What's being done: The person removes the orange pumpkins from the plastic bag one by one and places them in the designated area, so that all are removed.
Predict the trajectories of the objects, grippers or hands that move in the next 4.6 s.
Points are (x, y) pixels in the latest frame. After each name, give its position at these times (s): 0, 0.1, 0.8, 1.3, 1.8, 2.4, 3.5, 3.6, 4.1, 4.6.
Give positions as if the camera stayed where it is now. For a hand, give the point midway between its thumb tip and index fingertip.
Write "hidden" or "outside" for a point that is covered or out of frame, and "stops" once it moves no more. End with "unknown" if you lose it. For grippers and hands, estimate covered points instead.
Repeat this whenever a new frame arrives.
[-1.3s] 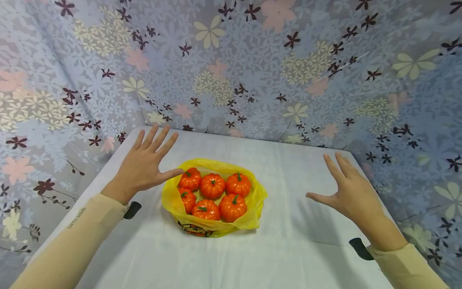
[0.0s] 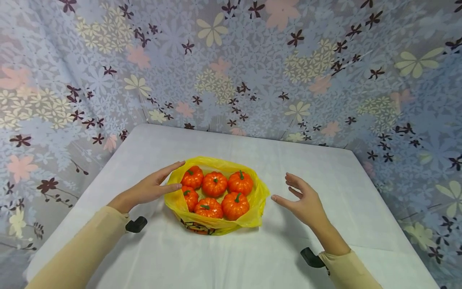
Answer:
small orange pumpkin: (235, 206) (235, 206) (235, 206) (235, 206) (235, 206) (236, 207) (248, 190) (254, 187) (283, 181) (305, 183)
left hand: (190, 173) (190, 176) (192, 185) unknown
right hand: (284, 184) (280, 186) (259, 197) (249, 199) (245, 203) (241, 207) (254, 190) (259, 187) (288, 180) (311, 182)

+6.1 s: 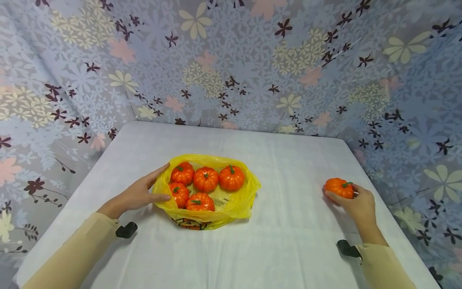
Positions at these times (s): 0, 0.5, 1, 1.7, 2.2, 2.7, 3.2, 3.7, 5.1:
right hand: (346, 188) (352, 180) (338, 169) (296, 169) (274, 170) (258, 171) (246, 174) (241, 176) (240, 170)

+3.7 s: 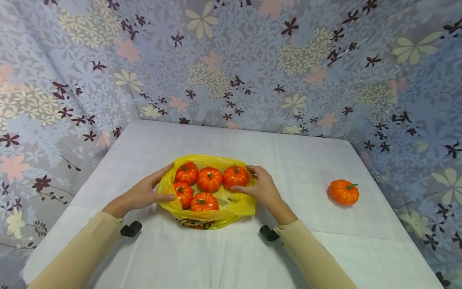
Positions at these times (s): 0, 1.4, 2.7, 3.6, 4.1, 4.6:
small orange pumpkin: (235, 177) (239, 170) (293, 175) (312, 184) stops
right hand: (245, 176) (245, 170) (300, 174) (321, 182) (319, 184) (320, 177)

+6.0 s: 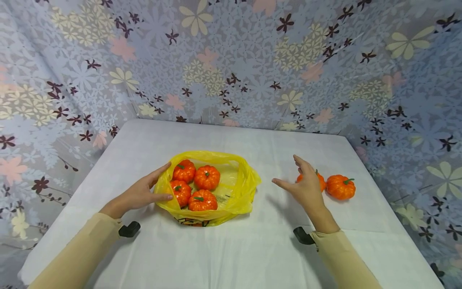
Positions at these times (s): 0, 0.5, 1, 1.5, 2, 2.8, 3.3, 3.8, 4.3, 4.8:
right hand: (288, 168) (272, 170) (255, 165) (241, 167) (235, 177) (222, 178) stops

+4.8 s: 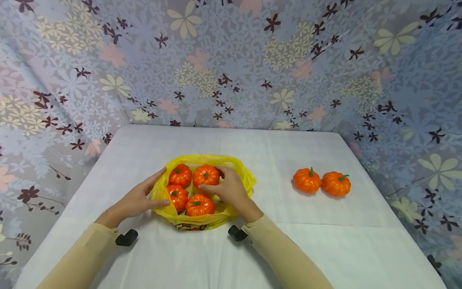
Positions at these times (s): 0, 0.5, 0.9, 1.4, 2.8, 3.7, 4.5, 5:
small orange pumpkin: (206, 177) (213, 170) (224, 167) (246, 164) (277, 181) stops
right hand: (211, 176) (220, 170) (231, 166) (253, 162) (284, 180) (284, 172) (254, 176) (235, 181)

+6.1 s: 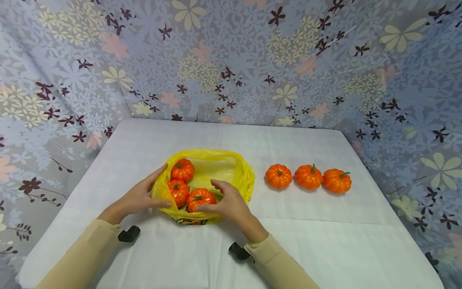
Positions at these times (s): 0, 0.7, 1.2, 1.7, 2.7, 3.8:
small orange pumpkin: (201, 200) (201, 202) (203, 196) (220, 180) (277, 184) (333, 208)
right hand: (211, 193) (206, 200) (208, 193) (225, 176) (284, 179) (342, 202)

